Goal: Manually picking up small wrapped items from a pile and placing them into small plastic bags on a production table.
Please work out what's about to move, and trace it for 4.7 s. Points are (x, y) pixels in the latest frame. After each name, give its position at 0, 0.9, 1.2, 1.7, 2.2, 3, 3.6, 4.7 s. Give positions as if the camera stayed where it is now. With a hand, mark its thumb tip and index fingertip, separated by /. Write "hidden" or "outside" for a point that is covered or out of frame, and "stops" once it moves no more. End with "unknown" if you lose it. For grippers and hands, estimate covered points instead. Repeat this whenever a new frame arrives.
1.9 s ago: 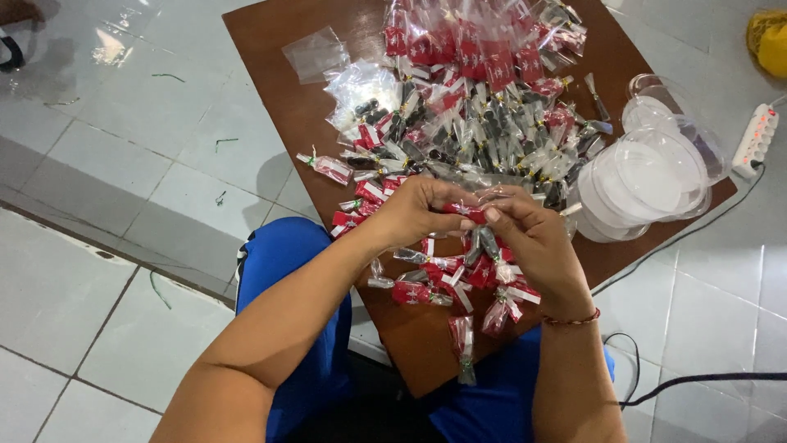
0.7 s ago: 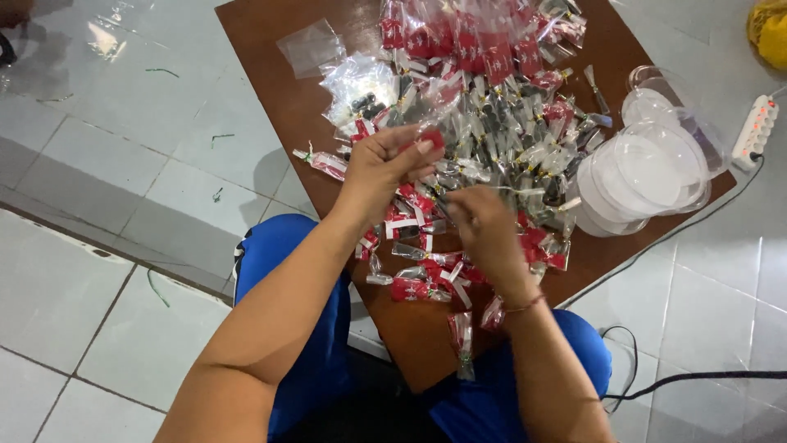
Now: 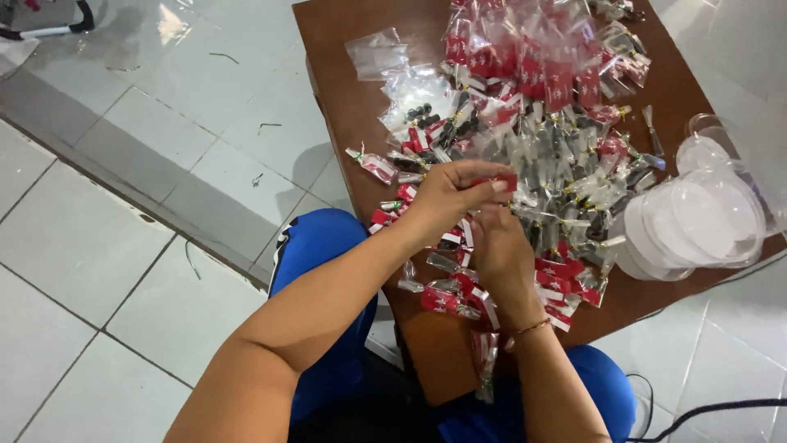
small clear plastic bag with red label: (502, 182) (529, 204) (528, 207) (527, 207) (529, 216) (529, 227) (532, 235) (526, 237)
small red wrapped packet: hidden (574, 201) (562, 203) (558, 204) (552, 209) (531, 226) (524, 232) (519, 234)
left hand: (503, 185)/(510, 167) (509, 207)/(513, 188) (511, 211)/(515, 192) (510, 211)/(516, 191) (513, 221)/(521, 199) (511, 238)/(521, 219) (514, 242)/(520, 226) (511, 244)/(519, 230)
right hand: (469, 222)/(473, 223) (587, 209)/(599, 202) (573, 214)/(585, 204) (573, 214)/(582, 204) (563, 219)/(576, 206) (541, 231)/(548, 219) (530, 241)/(531, 228) (525, 243)/(524, 233)

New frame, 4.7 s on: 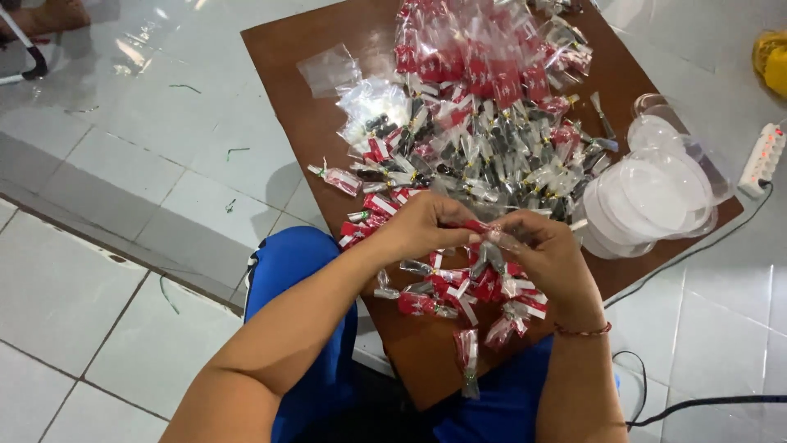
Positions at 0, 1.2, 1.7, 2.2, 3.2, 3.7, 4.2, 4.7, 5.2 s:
small clear plastic bag with red label: (487, 231) (481, 229) (482, 226) (443, 165) (427, 150) (453, 179) stops
small red wrapped packet: (480, 229) (474, 226) (474, 224) (445, 165) hidden hidden hidden hidden hidden
small red wrapped packet with white strip: hidden hidden hidden hidden hidden hidden (496, 233) (508, 211) (516, 204)
left hand: (473, 240)/(480, 225) (473, 243)/(480, 231) (478, 244)/(485, 222) (438, 162)/(437, 150) (405, 150)/(401, 155) (441, 177)/(429, 185) (435, 180)/(427, 182) stops
right hand: (486, 237)/(484, 227) (493, 239)/(489, 234) (493, 235)/(490, 226) (488, 224)/(486, 212) (473, 249)/(471, 240) (508, 276)/(529, 237) (505, 244)/(507, 235) (512, 221)/(508, 210) (529, 207)/(522, 194)

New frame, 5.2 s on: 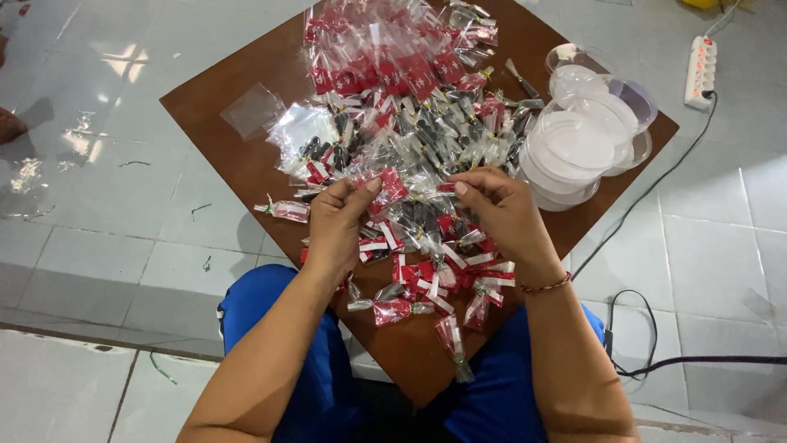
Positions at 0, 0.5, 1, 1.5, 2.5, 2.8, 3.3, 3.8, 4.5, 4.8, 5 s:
small clear plastic bag with red label: (390, 185) (394, 186) (405, 192) (412, 196) (419, 199) (426, 209) (435, 219) (433, 223) stops
small red wrapped packet with white strip: (448, 187) (465, 177) (457, 170) (460, 174) (443, 182) (443, 188) (437, 204) (431, 214) (427, 219) stops
left hand: (371, 189)/(367, 190) (380, 183)/(377, 178) (387, 194)/(383, 183) (399, 194)/(395, 180) (407, 198)/(402, 185) (414, 209)/(411, 193) (415, 226)/(416, 210) (427, 228)/(431, 211) (426, 232)/(430, 218) (428, 230)/(433, 218) (415, 230)/(421, 226)
right hand: (460, 186)/(451, 176) (472, 185)/(478, 166) (469, 177)/(475, 166) (479, 172)/(476, 173) (453, 189)/(459, 177) (455, 194)/(470, 178) (445, 209)/(448, 184) (444, 216)/(445, 199) (443, 221)/(445, 213) (440, 224)/(434, 212) (443, 221)/(436, 217)

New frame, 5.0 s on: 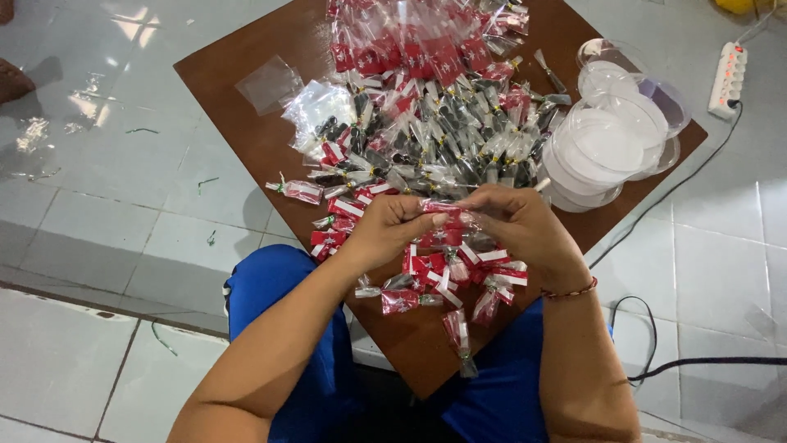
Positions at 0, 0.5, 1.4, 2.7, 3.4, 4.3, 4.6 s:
small clear plastic bag with red label: (448, 218) (447, 218) (446, 219) (446, 237) (437, 207) (423, 217) (426, 215)
left hand: (430, 221)/(436, 217) (435, 222)/(439, 212) (447, 239)/(447, 207) (437, 249)/(445, 238) (440, 217)/(436, 186) (436, 221)/(436, 183) (426, 228)/(433, 188)
right hand: (463, 215)/(456, 209) (462, 217)/(455, 212) (455, 226)/(455, 205) (449, 227)/(444, 220) (457, 197)/(456, 196) (450, 197)/(442, 198) (455, 196)/(447, 195)

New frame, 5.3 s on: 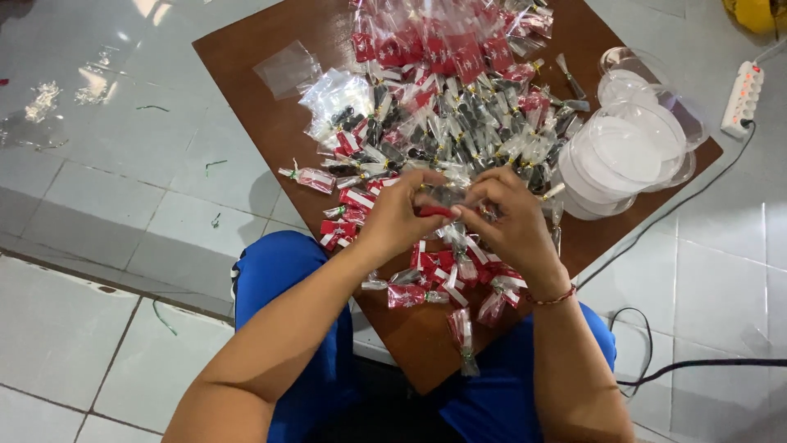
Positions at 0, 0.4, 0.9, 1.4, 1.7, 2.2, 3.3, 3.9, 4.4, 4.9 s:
small clear plastic bag with red label: (438, 204) (444, 203) (445, 209) (442, 210) (443, 220) (447, 209) (458, 208) (470, 96) (475, 42) (439, 44)
left hand: (445, 227)/(446, 185) (448, 235)/(455, 206) (449, 235)/(456, 217) (447, 235)/(453, 220) (447, 215)/(455, 204) (444, 189)/(450, 186) (443, 198)/(445, 190) (455, 90)/(450, 89) (464, 40)/(464, 35) (430, 61)/(409, 21)
right hand: (452, 209)/(465, 204) (461, 207)/(466, 218) (461, 208)/(457, 216) (459, 215)/(461, 223) (457, 221)/(455, 228) (473, 207)/(467, 207) (485, 206)/(491, 171) (476, 203)/(471, 185) (478, 199)/(470, 186) (492, 193)/(482, 182)

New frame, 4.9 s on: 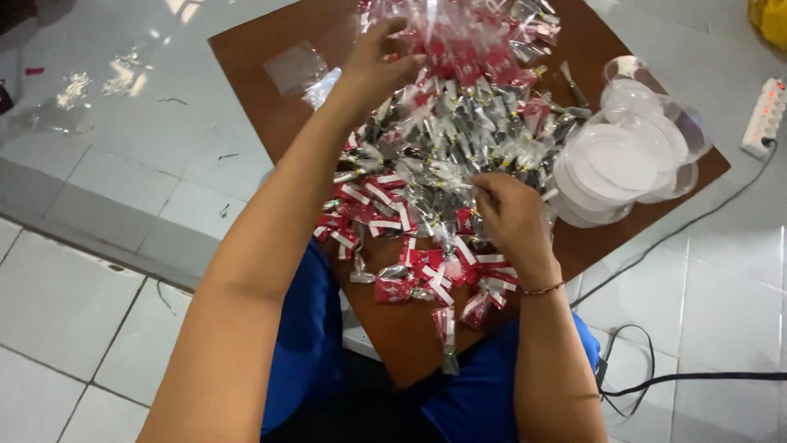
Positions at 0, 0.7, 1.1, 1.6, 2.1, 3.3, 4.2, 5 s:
empty clear plastic bag: hidden (337, 93) (337, 93) (340, 90) (339, 94) (335, 87) (330, 76) (334, 73)
left hand: (423, 60)/(406, 21) (331, 131)/(312, 108) (333, 118)/(323, 103) (341, 108)/(335, 108) (353, 146)/(328, 128) (327, 128)/(320, 116) (329, 110)/(330, 107) (331, 76)/(333, 69)
right hand: (478, 191)/(470, 180) (460, 197)/(460, 186) (460, 195)/(460, 186) (462, 200)/(458, 190) stops

